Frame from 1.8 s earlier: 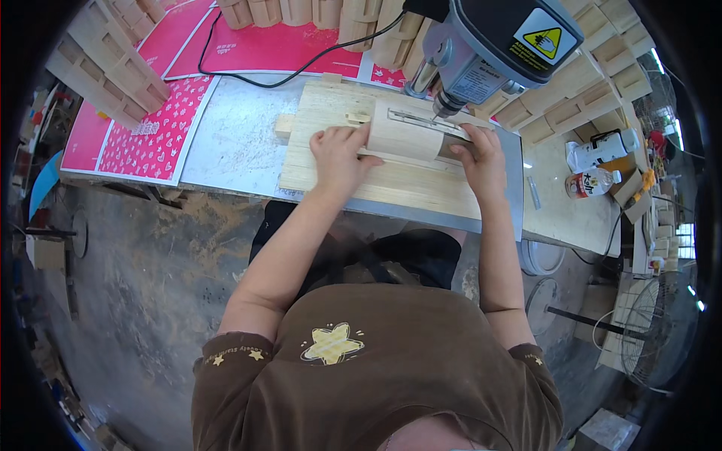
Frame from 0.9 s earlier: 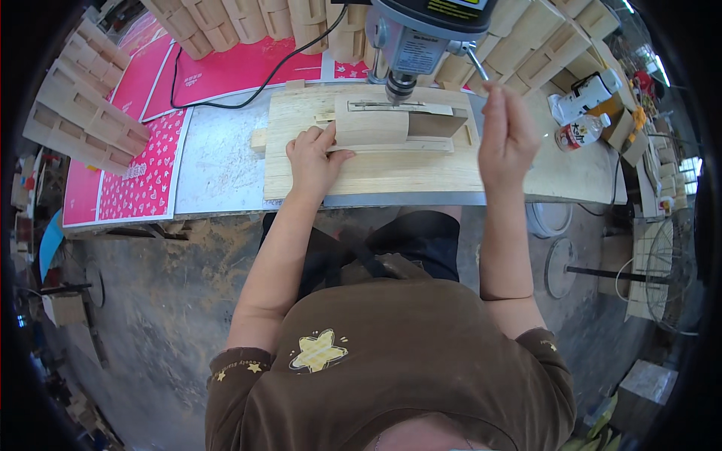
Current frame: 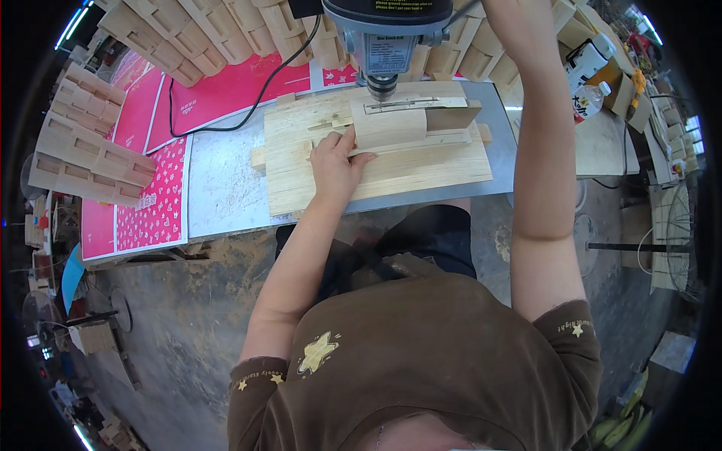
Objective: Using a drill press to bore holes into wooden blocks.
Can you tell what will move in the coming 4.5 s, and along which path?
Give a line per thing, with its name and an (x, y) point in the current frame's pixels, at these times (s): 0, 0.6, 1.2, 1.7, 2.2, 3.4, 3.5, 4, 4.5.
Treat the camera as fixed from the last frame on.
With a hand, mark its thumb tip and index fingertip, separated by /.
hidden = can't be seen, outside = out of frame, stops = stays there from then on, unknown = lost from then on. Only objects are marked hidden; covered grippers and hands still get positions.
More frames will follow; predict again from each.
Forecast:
pale slotted wooden cylinder: (389, 122) (381, 122) (382, 128) (311, 182) (375, 152) (370, 126) (364, 128) (365, 127) (391, 120)
wooden sliding jig with guide strip: (443, 118) (413, 118) (434, 125) (400, 160) (426, 150) (424, 119) (418, 121) (420, 121) (445, 116)
metal drill press feed lever: (464, 10) (454, 58) hidden hidden hidden (471, 35) (461, 45) (457, 56) (472, 14)
left hand: (372, 158)/(358, 127) (363, 158)/(354, 134) (362, 158)/(348, 144) (279, 171)/(277, 190) (366, 180)/(340, 160) (348, 163)/(335, 134) (348, 164)/(334, 134) (347, 163)/(334, 134) (366, 158)/(355, 125)
right hand: outside (443, 91)/(453, 88) (439, 120)/(442, 104) (434, 146)/(437, 129) (434, 149)/(433, 127) (487, 8)/(482, 11) (484, 32)/(477, 32) (475, 75)/(466, 71) outside

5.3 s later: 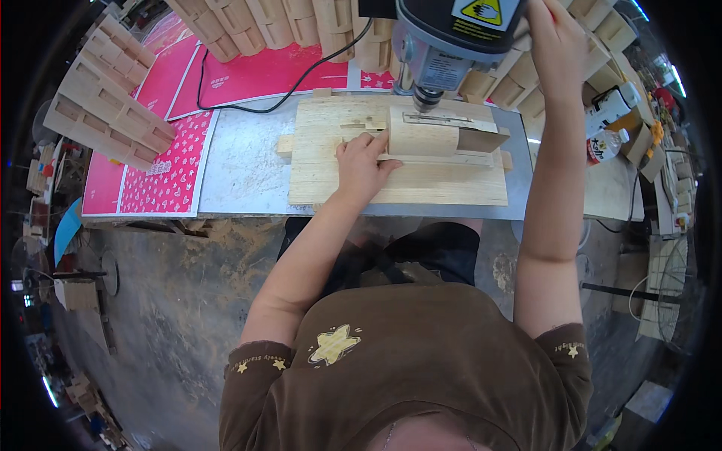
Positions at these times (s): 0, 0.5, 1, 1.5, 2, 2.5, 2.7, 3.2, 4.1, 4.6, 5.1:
pale slotted wooden cylinder: (424, 133) (406, 139) (330, 186) (393, 170) (395, 133) (393, 135) (394, 135) (393, 135) (419, 135) (421, 136) (368, 149)
wooden sliding jig with guide strip: (474, 140) (454, 143) (420, 179) (442, 176) (443, 136) (447, 138) (447, 138) (445, 138) (459, 136) (472, 140) (435, 152)
metal drill press feed lever: (522, 30) hidden hidden hidden hidden hidden (522, 39) (486, 92) (485, 92) hidden hidden
left hand: (397, 166)/(387, 134) (386, 164)/(377, 142) (301, 173)/(298, 192) (372, 171)/(359, 165) (381, 168)/(358, 127) (375, 166)/(362, 133) (374, 166)/(361, 133) (373, 166)/(361, 133) (396, 165)/(384, 130) (399, 165)/(385, 133) (340, 171)/(332, 153)
right hand: (528, 1)/(519, 7) (464, 142)/(468, 127) (461, 176)/(464, 160) (453, 177)/(457, 160) (451, 137)/(452, 115) outside (532, 6)/(524, 14) (476, 123)/(474, 116) (474, 123)/(471, 118) outside (465, 150)/(471, 134)

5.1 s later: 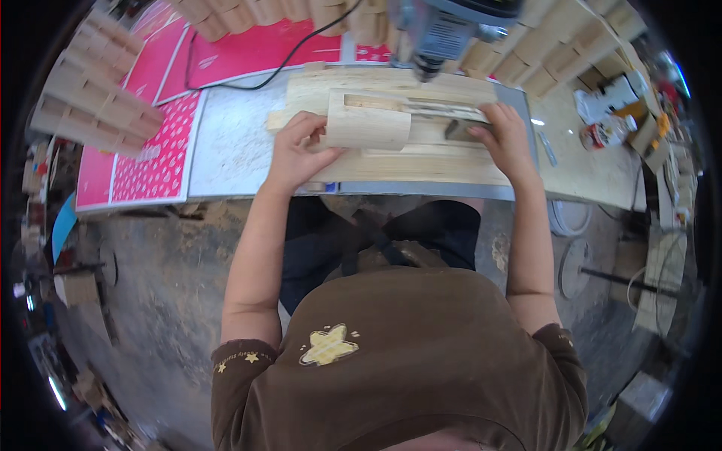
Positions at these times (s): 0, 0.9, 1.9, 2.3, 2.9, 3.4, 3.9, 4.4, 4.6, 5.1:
pale slotted wooden cylinder: (368, 122) (157, 165) (124, 163) stops
pinkish slotted wooden cylinder: hidden outside outside outside outside (285, 42) (338, 172) (371, 165) (416, 162) (421, 137)
wooden sliding jig with guide strip: (440, 127) (410, 174) (423, 170) (418, 173) (409, 173) (409, 177) (418, 172) (434, 167) (461, 167) (472, 147)
left hand: (337, 146)/(328, 126) (177, 169)/(156, 166) (137, 163)/(123, 174) (140, 127)/(117, 147) outside (271, 81)/(270, 19) (311, 194)/(340, 139) (343, 195)/(376, 136) (402, 197)/(408, 130) (394, 174)/(378, 136)
right hand: (473, 127)/(480, 110) (460, 172)/(463, 151) (466, 180)/(471, 160) (461, 183)/(466, 160) (447, 181)/(456, 160) (452, 182)/(457, 158) (454, 169)/(461, 150) (467, 171)/(474, 151) (467, 170)/(473, 148) (475, 152)/(483, 126)

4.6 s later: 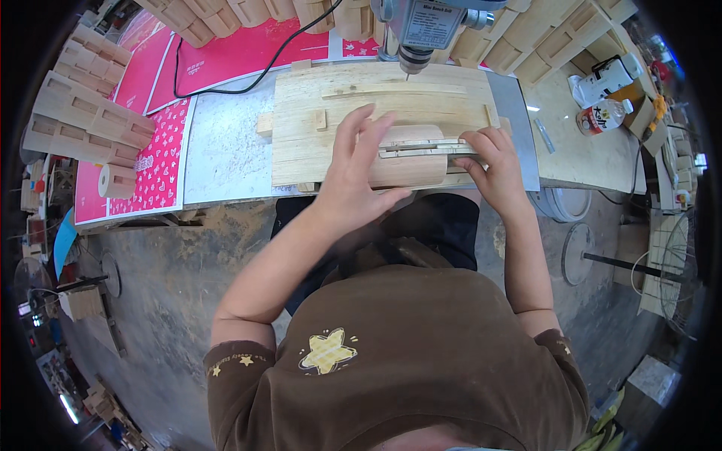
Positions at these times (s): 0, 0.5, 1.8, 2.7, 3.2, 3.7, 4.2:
pinkish slotted wooden cylinder: (406, 157) (410, 131) (389, 101) (410, 103) (405, 103) (412, 101) (272, 128)
wooden sliding jig with guide strip: (453, 159) (463, 138) (451, 104) (466, 106) (462, 106) (467, 107) (414, 138)
metal drill press feed lever: hidden hidden (497, 49) (494, 41) (503, 28) hidden hidden
left hand: (395, 193)/(396, 125) (387, 170)/(368, 133) (360, 138)/(353, 106) (381, 138)/(372, 106) (381, 139)/(370, 107) (394, 134)/(380, 110) (252, 127)/(256, 138)
right hand: (460, 162)/(464, 139) (467, 142)/(473, 116) (497, 84)/(487, 74) (512, 63)/(501, 63) (528, 17)/(517, 22) (478, 71)/(481, 49) (460, 130)/(462, 112)

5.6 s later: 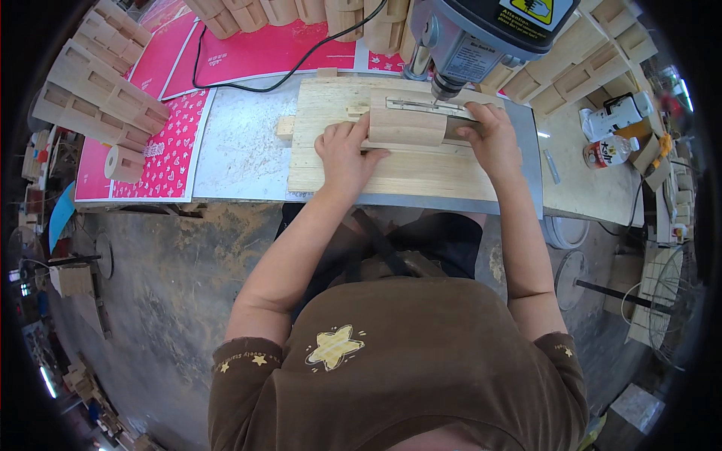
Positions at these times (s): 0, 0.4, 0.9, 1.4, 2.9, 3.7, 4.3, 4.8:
pinkish slotted wooden cylinder: (407, 120) (404, 121) (403, 122) (400, 123) (430, 122) (360, 140) (345, 172) (346, 171)
wooden sliding jig with guide strip: (457, 127) (460, 129) (459, 130) (456, 129) (485, 132) (452, 153) (433, 179) (434, 178)
left hand: (385, 155)/(369, 113) (381, 154)/(370, 116) (376, 155)/(367, 119) (376, 155)/(368, 119) (401, 153)/(395, 117) (348, 160)/(336, 142) (322, 159)/(315, 179) (327, 152)/(322, 171)
right hand: (464, 130)/(469, 106) outside (534, 100)/(528, 88) (552, 73)/(547, 83) (549, 86)/(541, 83) (484, 152)/(491, 136) (466, 178)/(473, 159) (470, 179)/(476, 160)

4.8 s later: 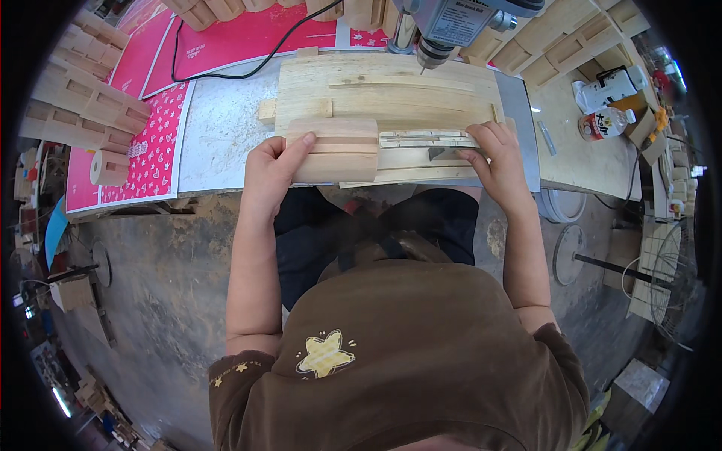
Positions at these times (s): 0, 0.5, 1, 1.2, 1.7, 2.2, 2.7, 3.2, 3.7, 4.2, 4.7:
pinkish slotted wooden cylinder: (332, 150) (342, 154) (408, 142) (419, 129) (397, 95) (398, 97) (397, 96) (426, 96) (422, 96) (420, 97) (414, 97)
wooden sliding jig with guide strip: (425, 152) (433, 156) (460, 147) (470, 137) (454, 101) (457, 104) (456, 103) (482, 105) (479, 104) (478, 104) (468, 103)
metal drill press feed lever: hidden hidden hidden hidden hidden hidden (508, 58) (510, 55) (513, 52) (547, 10) hidden
left hand: (310, 132)/(307, 152) (321, 137)/(311, 158) (393, 158)/(370, 146) (399, 172)/(376, 127) (370, 133)/(360, 95) (370, 131)/(360, 95) (368, 129)/(359, 94) (393, 129)/(388, 94) (390, 129)/(386, 93) (389, 129)/(384, 94) (394, 124)/(382, 102)
right hand: (463, 152)/(469, 131) (471, 155)/(477, 134) (469, 149)/(472, 126) (474, 139)/(480, 117) (472, 86)/(479, 63) outside (490, 91)/(487, 80) outside (509, 89)/(501, 83) outside (477, 96)/(482, 82)

